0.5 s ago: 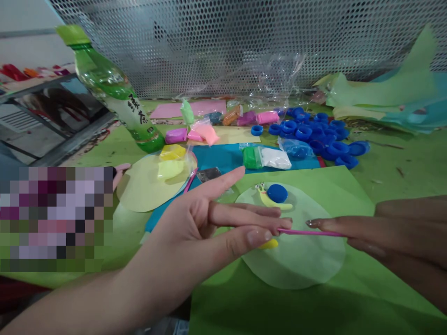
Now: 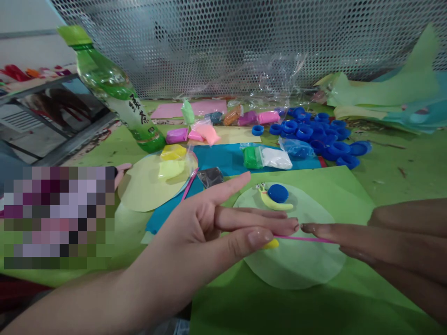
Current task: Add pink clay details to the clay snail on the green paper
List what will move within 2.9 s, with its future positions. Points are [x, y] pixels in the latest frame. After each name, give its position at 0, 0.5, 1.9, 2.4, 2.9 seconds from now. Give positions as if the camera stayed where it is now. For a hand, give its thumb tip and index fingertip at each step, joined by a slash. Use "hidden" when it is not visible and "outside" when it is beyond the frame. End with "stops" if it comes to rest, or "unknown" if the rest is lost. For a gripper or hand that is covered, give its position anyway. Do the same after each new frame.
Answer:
pink plastic clay sculpting tool: [306, 239] [312, 239] [293, 236] [274, 229] [266, 292]
left hand: [268, 216]/[254, 173] [277, 232]/[272, 188] unknown
right hand: [374, 284]/[338, 247] [369, 261]/[315, 236] [334, 235]/[293, 235] [302, 234]/[275, 229] [300, 288]/[268, 289]

